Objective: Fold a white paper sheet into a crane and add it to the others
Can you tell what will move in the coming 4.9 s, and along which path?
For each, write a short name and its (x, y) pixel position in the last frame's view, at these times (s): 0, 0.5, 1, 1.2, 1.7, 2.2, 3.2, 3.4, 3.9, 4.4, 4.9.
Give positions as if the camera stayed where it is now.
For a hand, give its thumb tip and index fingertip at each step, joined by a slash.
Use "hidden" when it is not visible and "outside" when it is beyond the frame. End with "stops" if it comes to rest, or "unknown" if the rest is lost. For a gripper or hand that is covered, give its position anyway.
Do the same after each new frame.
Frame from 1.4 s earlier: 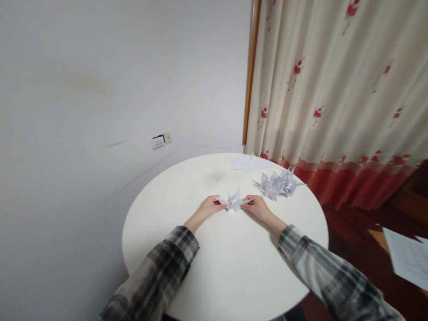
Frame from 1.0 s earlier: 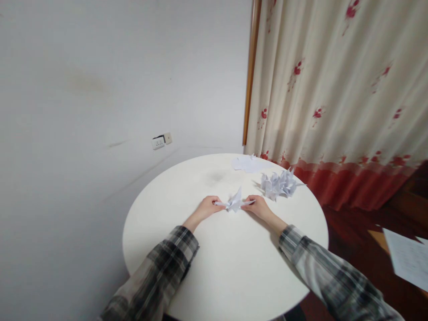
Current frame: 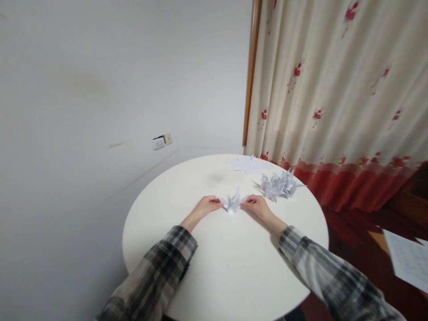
white paper crane: (233, 202) (233, 202) (233, 201) (250, 190) (260, 186) stops
right hand: (241, 204)/(244, 206) (240, 203)/(242, 202) (242, 201)/(245, 205) (255, 191)/(255, 195) (266, 188)/(268, 191) (266, 185)/(269, 182) unknown

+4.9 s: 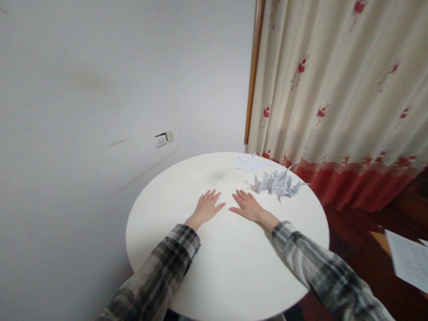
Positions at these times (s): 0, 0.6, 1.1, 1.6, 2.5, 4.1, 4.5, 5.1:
wire-rimmed eyeglasses: hidden hidden hidden (237, 230) (242, 306) outside stops
left hand: (224, 204)/(220, 194) (218, 186)/(225, 186) unknown
right hand: (231, 209)/(233, 195) (281, 191)/(280, 176) unknown

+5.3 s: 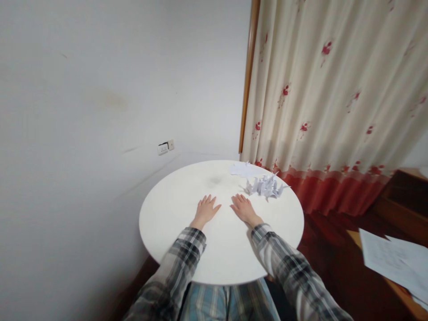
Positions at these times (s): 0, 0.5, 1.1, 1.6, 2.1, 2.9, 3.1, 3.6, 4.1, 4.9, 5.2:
white paper crane: (249, 189) (249, 189) (249, 189) (249, 189) (249, 189) (249, 189) (249, 189) (249, 189) (240, 185) (223, 191) (225, 193)

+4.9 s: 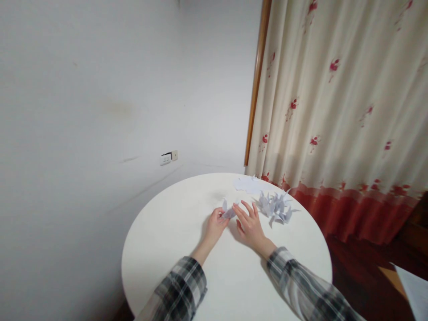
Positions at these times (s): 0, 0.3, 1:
white paper crane: (229, 212) (231, 214) (238, 222)

